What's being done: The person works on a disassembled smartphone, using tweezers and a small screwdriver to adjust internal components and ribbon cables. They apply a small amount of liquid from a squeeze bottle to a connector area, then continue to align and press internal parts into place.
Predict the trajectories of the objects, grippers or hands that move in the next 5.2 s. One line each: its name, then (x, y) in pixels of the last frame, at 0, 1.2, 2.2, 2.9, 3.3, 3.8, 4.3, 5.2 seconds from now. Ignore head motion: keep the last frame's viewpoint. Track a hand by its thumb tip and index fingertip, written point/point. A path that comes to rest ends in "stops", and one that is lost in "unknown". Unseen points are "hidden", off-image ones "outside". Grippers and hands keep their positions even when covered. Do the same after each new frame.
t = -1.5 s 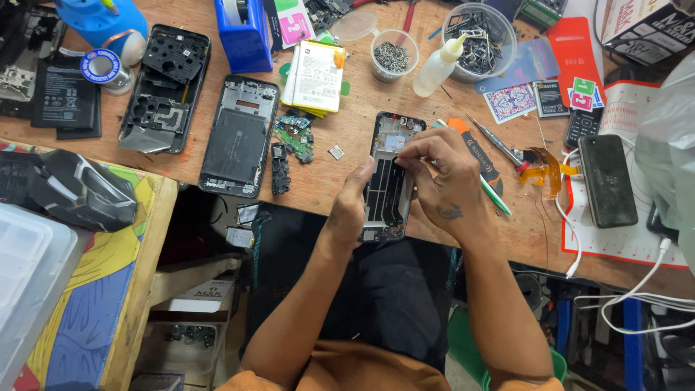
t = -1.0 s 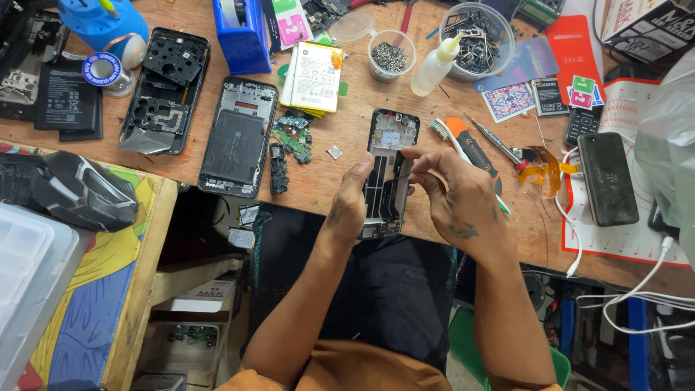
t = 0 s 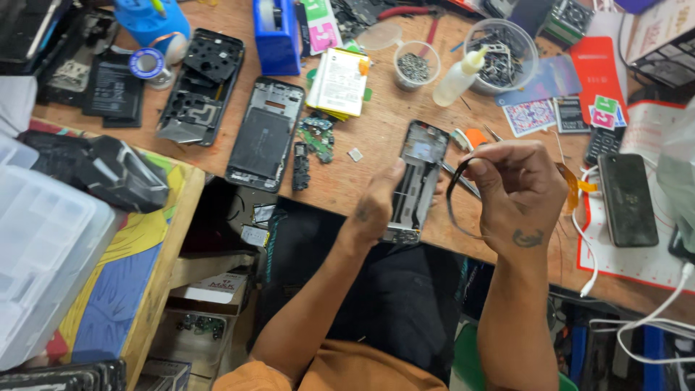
black ribbon cable: (451, 195) (565, 183) stops
right hand: (472, 157)/(489, 154) (581, 169)/(576, 150) (416, 252)/(428, 226) (411, 248)/(432, 223) (403, 245)/(422, 223) (415, 238)/(421, 223) (412, 241)/(415, 225) (417, 236)/(417, 216)

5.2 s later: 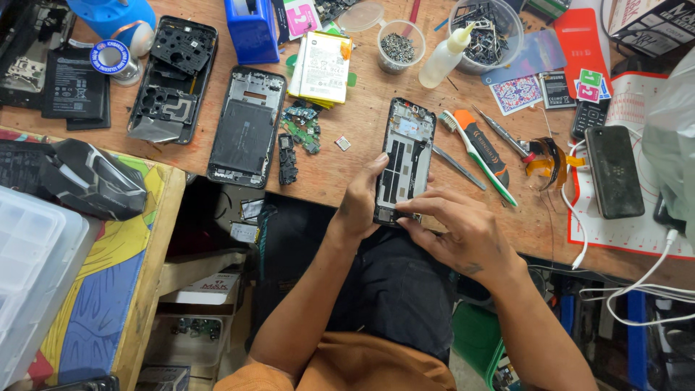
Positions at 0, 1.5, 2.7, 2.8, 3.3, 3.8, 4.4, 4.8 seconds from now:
small black speaker module: (383, 215) (383, 218) (402, 192) (399, 185) (320, 182) (307, 180) stops
left hand: (381, 156)/(420, 159) (382, 158)/(423, 164) (378, 156)/(408, 157) (378, 159)/(409, 160) (396, 181)/(403, 166) (383, 163)/(412, 162) (377, 162)/(421, 157) (374, 160)/(423, 159)
right hand: (404, 225)/(403, 204) (400, 227)/(404, 211) (418, 196)/(425, 182) (416, 190)/(423, 173) (338, 188)/(305, 155) (376, 145)/(373, 133) (408, 240)/(419, 203) (425, 238)/(440, 207)

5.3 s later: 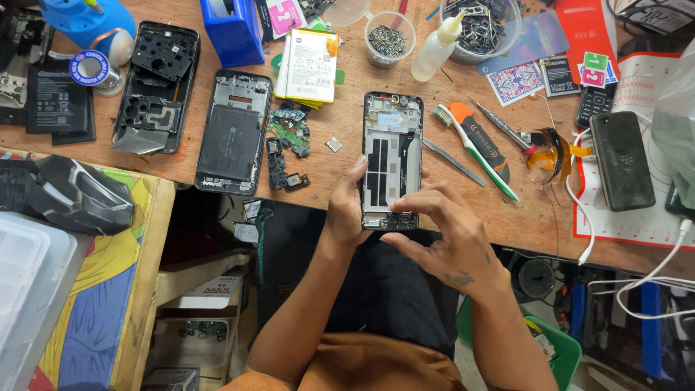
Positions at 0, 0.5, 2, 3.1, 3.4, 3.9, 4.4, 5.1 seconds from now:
smartphone frame with silver interior: (391, 161) (392, 162) (394, 162) (402, 162) (404, 160) (408, 162) (401, 162) (390, 158)
small circuit board: (401, 220) (396, 222) (399, 222) (402, 226) hidden hidden hidden (448, 211)
left hand: (360, 159)/(409, 153) (361, 159)/(410, 156) (367, 158)/(409, 156) (375, 161)/(401, 172) (375, 160)/(398, 172) (377, 159)/(391, 158) (375, 156)/(407, 164) (361, 154)/(407, 152)
right hand: (384, 239)/(399, 205) (397, 242)/(414, 221) (391, 246)/(400, 215) (388, 244)/(387, 223) (387, 243)/(384, 225) (392, 245)/(386, 230) (392, 243)/(396, 225) (455, 219)/(467, 209)

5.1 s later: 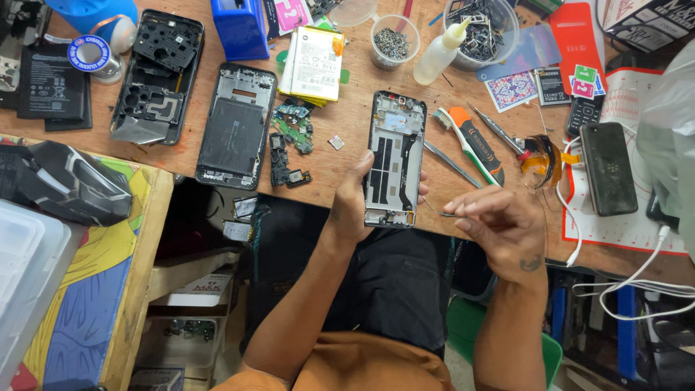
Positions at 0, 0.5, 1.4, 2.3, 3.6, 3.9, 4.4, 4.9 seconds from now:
smartphone frame with silver interior: (394, 160) (390, 157) (409, 156) (395, 159) (391, 160) (389, 159) stops
small circuit board: (450, 214) (436, 211) (332, 139) (289, 120) stops
left hand: (366, 154)/(411, 154) (361, 151)/(408, 148) (387, 184)/(396, 166) (367, 156)/(413, 155) (364, 168)/(408, 152) (368, 171)/(404, 153) (369, 174)/(400, 150) (357, 163)/(404, 149)
right hand: (457, 221)/(470, 212) (458, 245)/(443, 231) (347, 148)/(340, 136) (438, 172)/(443, 158) (420, 214)/(426, 205) (414, 209)/(423, 201) (408, 206)/(417, 207) (426, 212)/(435, 207)

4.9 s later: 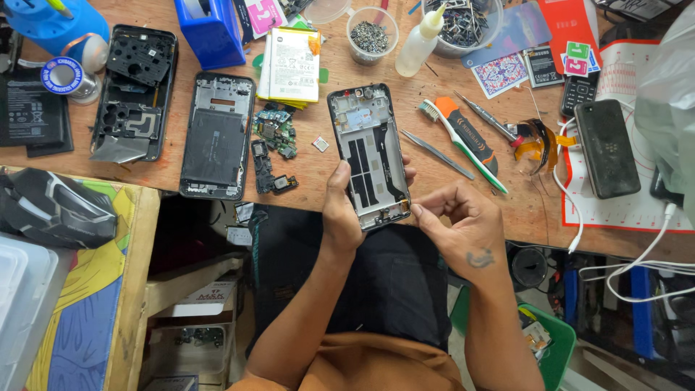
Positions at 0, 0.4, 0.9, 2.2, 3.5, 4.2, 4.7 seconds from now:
smartphone frame with silver interior: (369, 157) (378, 162) (388, 166) (384, 161) (382, 158) (380, 157) (368, 157)
left hand: (341, 164)/(390, 146) (348, 164)/(399, 154) (358, 172)/(403, 159) (353, 162)/(404, 162) (352, 158)/(397, 157) (354, 160)/(399, 161) (339, 164)/(388, 151)
right hand: (417, 208)/(425, 203) (429, 197)/(430, 191) (410, 148)/(413, 127) (455, 165)/(464, 163) (413, 214)/(404, 205) (411, 207)/(404, 197) (405, 214)/(410, 199)

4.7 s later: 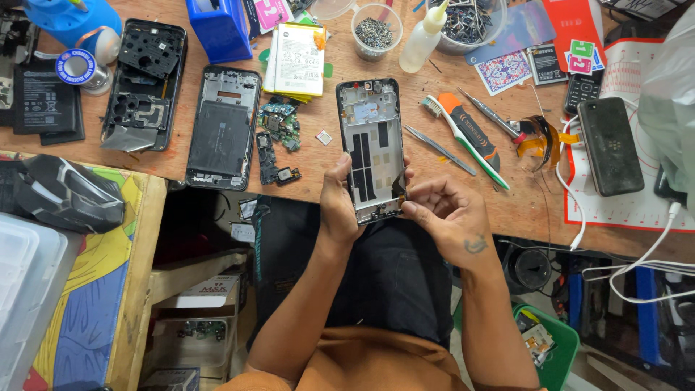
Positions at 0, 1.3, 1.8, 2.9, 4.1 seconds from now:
smartphone frame with silver interior: (371, 151) (379, 150) (366, 149) (352, 150) (341, 151)
left hand: (343, 157)/(391, 146) (352, 157)/(396, 150) (339, 159)/(391, 143) (323, 154)/(378, 137) (320, 159)/(368, 138)
right hand: (407, 208)/(412, 193) (410, 196)/(409, 192) (412, 198)/(419, 186) (434, 167)/(438, 152) (411, 58)/(447, 20)

